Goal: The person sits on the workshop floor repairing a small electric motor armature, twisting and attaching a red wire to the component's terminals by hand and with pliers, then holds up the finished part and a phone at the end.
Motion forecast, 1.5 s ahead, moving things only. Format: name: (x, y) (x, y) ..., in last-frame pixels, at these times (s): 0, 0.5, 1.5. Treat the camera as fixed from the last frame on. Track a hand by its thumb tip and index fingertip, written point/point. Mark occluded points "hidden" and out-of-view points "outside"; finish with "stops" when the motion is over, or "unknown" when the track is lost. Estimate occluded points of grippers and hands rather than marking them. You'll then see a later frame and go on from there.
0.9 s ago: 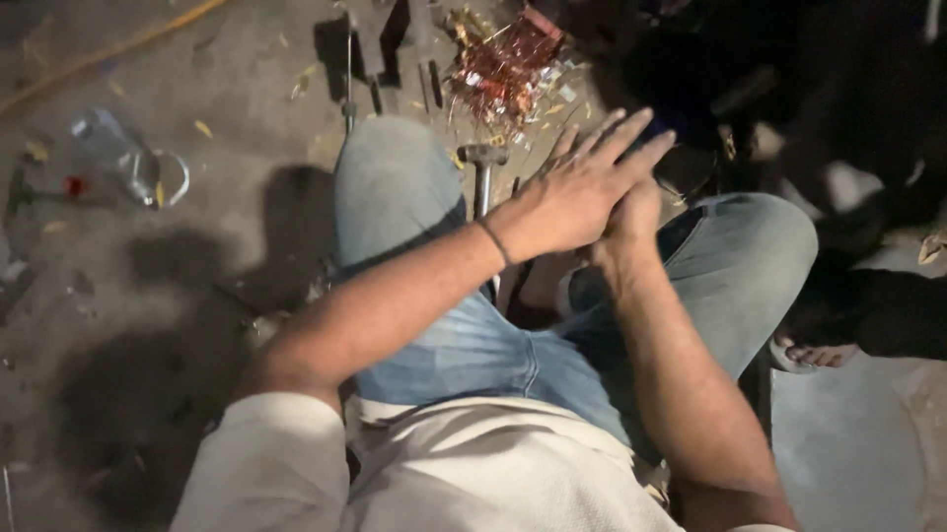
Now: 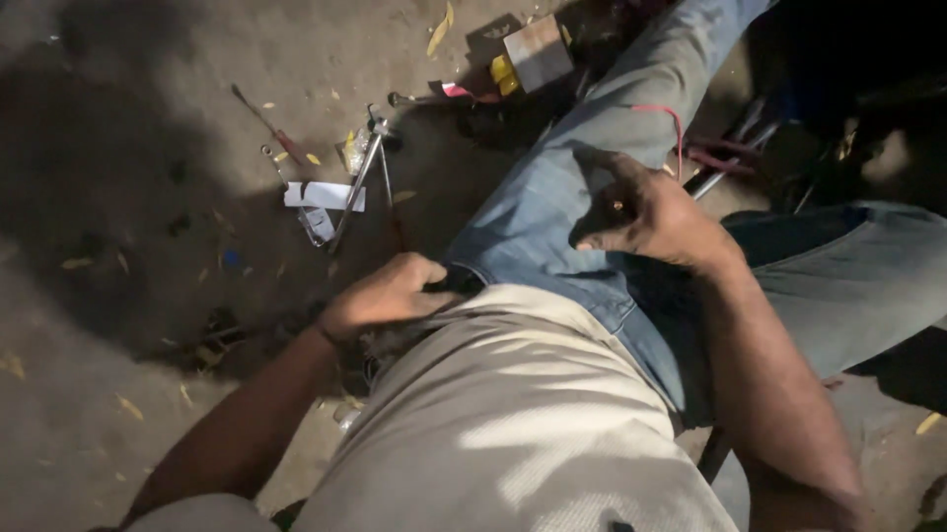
small motor armature with red wire: (616, 205) (589, 173) (582, 159)
dark smartphone: hidden (442, 241) (418, 257)
left hand: (455, 290)/(438, 285) (460, 242)/(453, 246) (417, 281)/(422, 237)
right hand: (578, 248)/(588, 154) (559, 215)/(575, 164) (553, 185)/(559, 146)

